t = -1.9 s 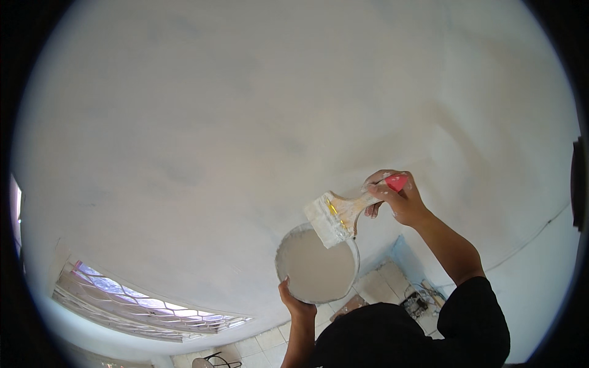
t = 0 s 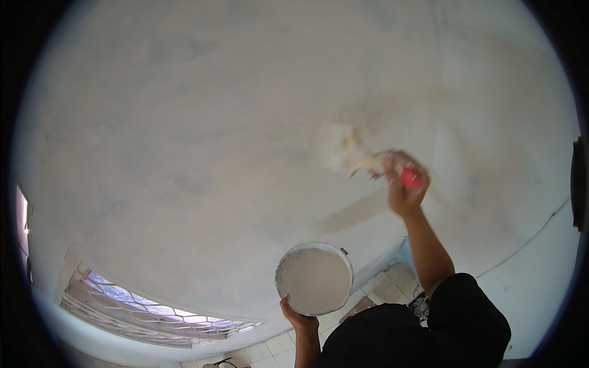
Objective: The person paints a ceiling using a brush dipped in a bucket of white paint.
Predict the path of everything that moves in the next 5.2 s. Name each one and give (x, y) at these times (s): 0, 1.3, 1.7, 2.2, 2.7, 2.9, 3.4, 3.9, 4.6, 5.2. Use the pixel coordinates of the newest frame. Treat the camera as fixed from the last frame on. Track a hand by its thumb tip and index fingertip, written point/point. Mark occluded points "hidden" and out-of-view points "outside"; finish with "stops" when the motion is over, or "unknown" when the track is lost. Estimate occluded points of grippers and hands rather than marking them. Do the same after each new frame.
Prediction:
small bucket of white paint: (314, 279) (318, 280) (321, 279) (318, 280) (317, 276) (313, 275) (296, 254) (311, 252) (310, 251) (313, 256)
wide paintbrush with red-tipped handle: (364, 159) (431, 145) (384, 160) (401, 205) (407, 231) (388, 241) (312, 257) (335, 241) (350, 236) (389, 73)
left hand: (285, 297)/(295, 283) (287, 294)/(300, 281) (290, 294)/(302, 281) (288, 294)/(300, 282) (285, 285)/(300, 273) (279, 281)/(294, 269) (263, 264)/(277, 254) (275, 260)/(291, 251) (278, 261)/(287, 249) (283, 265)/(293, 256)
right hand: (383, 166)/(382, 157) (431, 155)/(432, 149) (400, 168)/(398, 166) (428, 200)/(420, 202) (432, 236)/(426, 234) (414, 251)/(410, 245) (321, 253)/(320, 253) (352, 232)/(348, 234) (367, 220)/(362, 225) (398, 65)/(407, 69)

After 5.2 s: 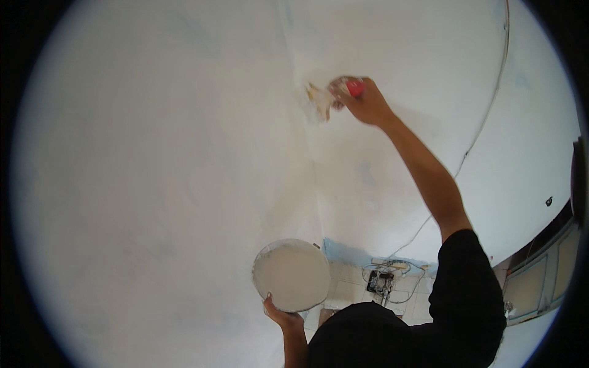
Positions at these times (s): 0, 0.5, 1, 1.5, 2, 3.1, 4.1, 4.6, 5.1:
small bucket of white paint: (292, 275) (294, 280) (298, 278) (302, 278) (300, 277) (307, 281) (300, 278) (299, 279) (285, 261)
wide paintbrush with red-tipped handle: (328, 98) (305, 91) (285, 86) outside (281, 10) outside (292, 22) outside (317, 213)
left hand: (270, 295)/(272, 284) (281, 303)/(278, 294) (281, 299)/(278, 290) (292, 301)/(284, 293) (276, 296)/(280, 285) (279, 302)/(287, 291) (275, 297)/(284, 284) (273, 297)/(283, 286) (253, 280)/(263, 266)
right hand: (337, 90)/(341, 91) outside (291, 85)/(297, 84) outside outside outside (297, 41)/(299, 34) (302, 4)/(310, 2) (323, 193)/(325, 193)

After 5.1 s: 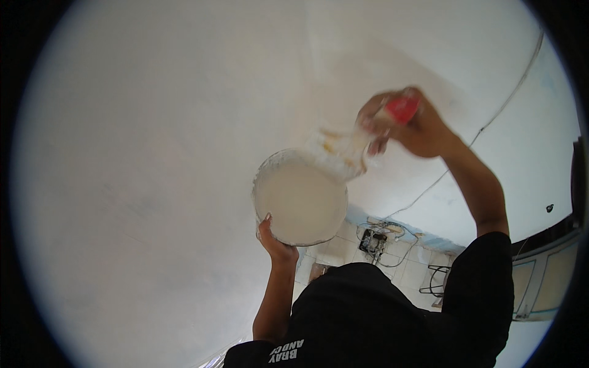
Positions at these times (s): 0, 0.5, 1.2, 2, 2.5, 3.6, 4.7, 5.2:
small bucket of white paint: (300, 198) (317, 191) (310, 178) (308, 189) (311, 194) (311, 195) (314, 195) (309, 194)
wide paintbrush with red-tipped handle: (355, 144) (355, 133) (358, 137) (362, 91) outside (311, 28) outside (344, 77)
left hand: (265, 216)/(276, 202) (277, 211)/(288, 196) (280, 200)/(284, 187) (277, 206)/(285, 195) (281, 211)/(289, 200) (283, 209)/(293, 199) (281, 209)/(291, 200) (278, 207)/(289, 196)
right hand: (367, 122)/(365, 125) (366, 115)/(367, 122) (365, 119)/(365, 128) (379, 71)/(375, 76) outside (320, 28)/(325, 30) outside (344, 82)/(351, 86)

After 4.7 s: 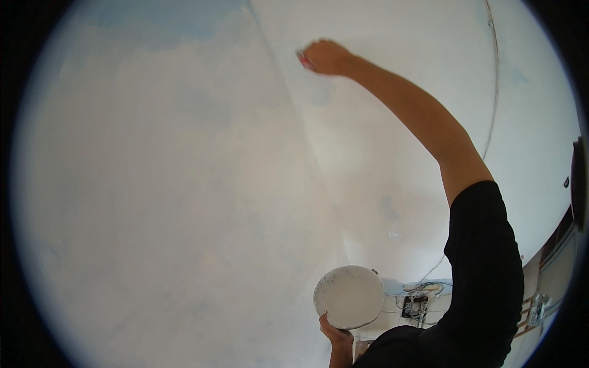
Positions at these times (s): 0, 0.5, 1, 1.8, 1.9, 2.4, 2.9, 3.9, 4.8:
small bucket of white paint: (349, 297) (345, 297) (336, 306) (341, 306) (341, 303) (354, 289) (349, 299) (354, 300) (343, 310)
wide paintbrush with red-tipped handle: (302, 58) (355, 193) (430, 283) (408, 276) (411, 273) (428, 263) (423, 256) (428, 245) (401, 216)
left hand: (325, 313)/(331, 303) (322, 312)/(329, 301) (316, 324)/(314, 317) (341, 326)/(335, 319) (342, 323)/(337, 317) (352, 313)/(346, 308) (343, 328)/(338, 322) (351, 322)/(345, 317) (343, 338)/(341, 330)
right hand: (305, 66)/(310, 64) (355, 198)/(361, 199) (444, 280)/(435, 285) (416, 262)/(408, 266) (416, 260)/(408, 264) (424, 262)/(424, 263) (433, 249)/(423, 253) (447, 227)/(430, 230) (419, 216)/(409, 217)

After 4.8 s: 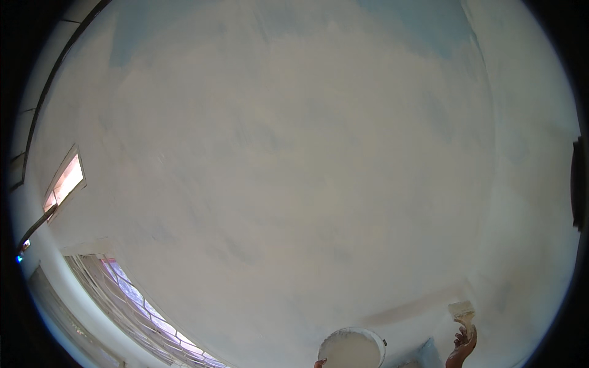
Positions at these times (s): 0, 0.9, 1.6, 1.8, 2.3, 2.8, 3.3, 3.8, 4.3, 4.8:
small bucket of white paint: (352, 351) (377, 339) (385, 334) (387, 333) (387, 334) (383, 338) (375, 338) (374, 340) (379, 339) (378, 340)
wide paintbrush with red-tipped handle: (464, 319) (436, 320) (413, 327) (418, 327) (425, 327) (428, 329) (428, 324) (490, 62) (498, 123) (485, 120)
left hand: (325, 366)/(332, 362) (350, 337)/(360, 334) (353, 338)/(365, 331) (354, 337)/(365, 330) (357, 338)/(363, 329) (357, 339)/(362, 332) (348, 336)/(358, 331) (345, 338)/(357, 334) (351, 337)/(363, 333) (350, 337)/(364, 333)
right hand: (473, 332)/(470, 326) (466, 305)/(457, 312) (421, 320)/(422, 329) (425, 321)/(425, 330) (445, 316)/(439, 326) (442, 317)/(439, 327) (452, 311)/(445, 316) (503, 56)/(496, 56) (506, 101)/(507, 110) outside

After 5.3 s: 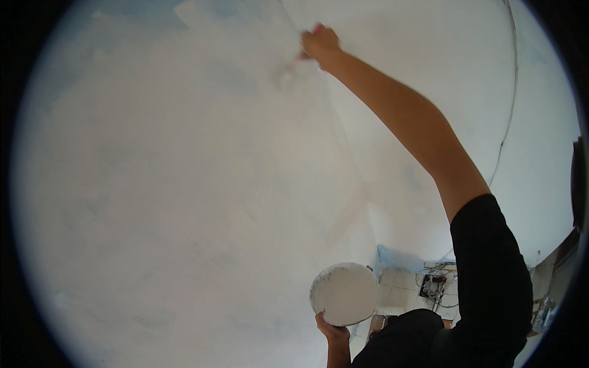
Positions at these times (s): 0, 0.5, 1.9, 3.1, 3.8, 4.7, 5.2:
wide paintbrush with red-tipped handle: (296, 61) (270, 39) (362, 268) (337, 122) (335, 84) (345, 100) (222, 9)
right hand: (302, 33)/(309, 39) (291, 29)/(283, 35) (366, 261)/(369, 260) (375, 102)/(366, 106) (338, 61)/(344, 67) (353, 80)/(356, 85) outside

